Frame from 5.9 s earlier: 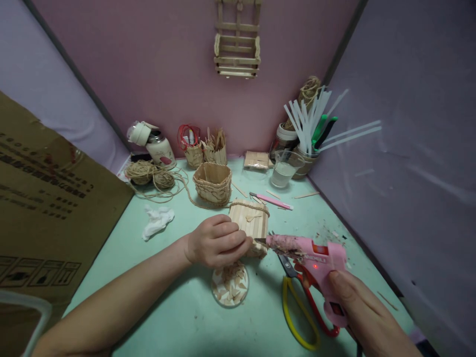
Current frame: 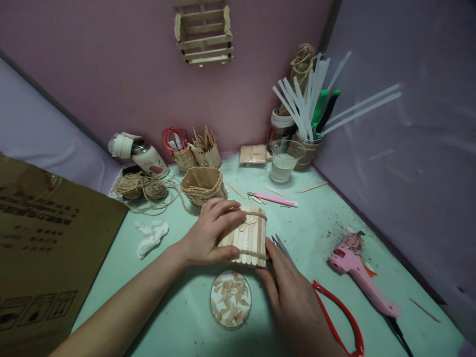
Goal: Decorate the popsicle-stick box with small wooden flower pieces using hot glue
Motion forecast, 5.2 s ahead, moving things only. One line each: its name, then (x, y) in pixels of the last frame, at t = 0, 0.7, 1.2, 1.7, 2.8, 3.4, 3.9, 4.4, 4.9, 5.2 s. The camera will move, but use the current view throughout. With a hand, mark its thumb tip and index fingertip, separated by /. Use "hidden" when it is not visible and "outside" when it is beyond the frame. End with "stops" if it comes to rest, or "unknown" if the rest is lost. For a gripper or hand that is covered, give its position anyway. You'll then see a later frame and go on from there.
small wooden petal piece: hidden hidden hidden hidden (206, 280) (200, 277) (210, 285) (216, 294) stops
left hand: (242, 256)/(248, 218) (241, 256)/(245, 212) (193, 259)/(197, 266) (199, 262)/(203, 262) (208, 279)/(208, 279) (203, 272)/(203, 274) (212, 284)/(211, 287) (220, 293)/(219, 294) (219, 294)/(218, 295) (219, 292)/(216, 297)
right hand: (265, 266)/(262, 238) (264, 267)/(262, 238) (268, 299)/(263, 286) (228, 312)/(226, 320) (223, 300)/(221, 300) (220, 293)/(221, 294) (221, 291)/(224, 297) (222, 287)/(228, 294) stops

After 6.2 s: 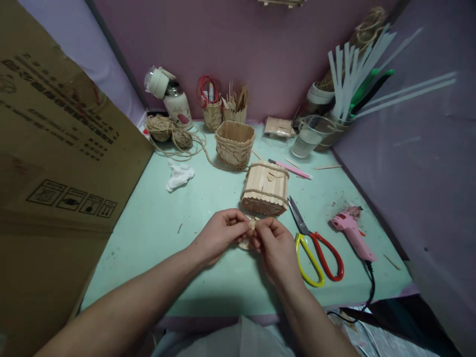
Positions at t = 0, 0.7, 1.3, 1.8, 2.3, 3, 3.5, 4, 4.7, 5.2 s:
small wooden petal piece: (251, 225) (238, 213) (237, 209) (236, 211) (236, 210) (245, 219) (245, 218) (246, 220) (260, 227) (272, 228)
small wooden petal piece: hidden hidden hidden hidden hidden (249, 219) (248, 219) (249, 220) (276, 230) (280, 240)
left hand: (256, 226)/(250, 229) (242, 204)/(239, 207) (241, 203)/(237, 206) (240, 204)/(237, 207) (241, 205)/(238, 209) (250, 215)/(245, 217) (249, 218)/(247, 219) (250, 220)/(247, 221) (266, 228)/(262, 231) (276, 223)/(269, 227)
right hand: (255, 220)/(257, 231) (280, 237)/(278, 242) (249, 230)/(248, 232) (248, 229)/(247, 234) (247, 227)/(247, 234) (251, 217)/(250, 219) (250, 217)/(249, 218) (250, 219)/(250, 220) (276, 230)/(274, 231) (283, 248)/(277, 251)

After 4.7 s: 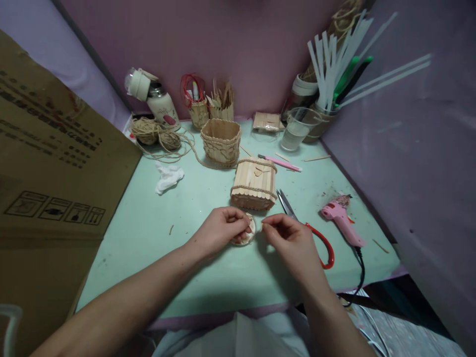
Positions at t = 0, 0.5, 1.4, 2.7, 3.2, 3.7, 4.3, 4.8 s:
pink hot glue gun: (341, 220) (341, 220) (345, 213) (311, 246) stops
small wooden petal piece: (248, 223) (260, 222) (254, 217) (250, 212) stops
small wooden petal piece: (263, 224) (270, 234) stops
left hand: (254, 224)/(251, 227) (263, 218)/(258, 222) (256, 215)/(254, 212) (251, 210)/(244, 201) stops
right hand: (264, 224)/(263, 225) (274, 242)/(269, 245) (339, 218)/(339, 216) (313, 255)/(294, 245) (315, 255)/(294, 252) (314, 253)/(295, 247) (315, 254)/(297, 251) (316, 253)/(297, 250)

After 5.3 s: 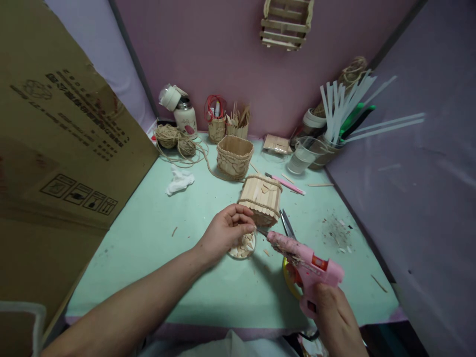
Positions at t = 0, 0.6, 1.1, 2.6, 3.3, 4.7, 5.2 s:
pink hot glue gun: (310, 268) (309, 270) (356, 263) (335, 250) stops
small wooden petal piece: (267, 253) (267, 253) (267, 253) (258, 234) stops
left hand: (259, 226)/(251, 216) (256, 224)/(249, 215) (256, 222)/(249, 213) (257, 233)/(251, 222) (256, 233)/(250, 223) (261, 231)/(255, 231) (258, 236)/(254, 239)
right hand: (315, 277)/(296, 274) (315, 280)/(298, 282) (342, 268)/(337, 266) (259, 233)/(260, 235) (257, 234)/(258, 234) (264, 232)/(264, 239) (261, 235)/(262, 241)

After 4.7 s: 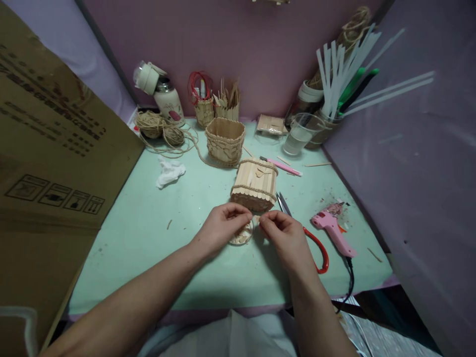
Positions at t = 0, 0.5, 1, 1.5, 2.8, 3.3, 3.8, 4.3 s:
left hand: (256, 217)/(251, 217) (254, 221)/(250, 224) (254, 222)/(249, 226) (253, 224)/(249, 227) (252, 226)/(249, 227) (255, 219)/(250, 223) (257, 218)/(254, 220) (257, 222)/(255, 222)
right hand: (259, 217)/(260, 224) (257, 220)/(258, 226) (255, 220)/(259, 229) (257, 223)/(262, 231) (256, 222)/(261, 231) (258, 219)/(257, 226) (259, 222)/(261, 228) (260, 227)/(261, 233)

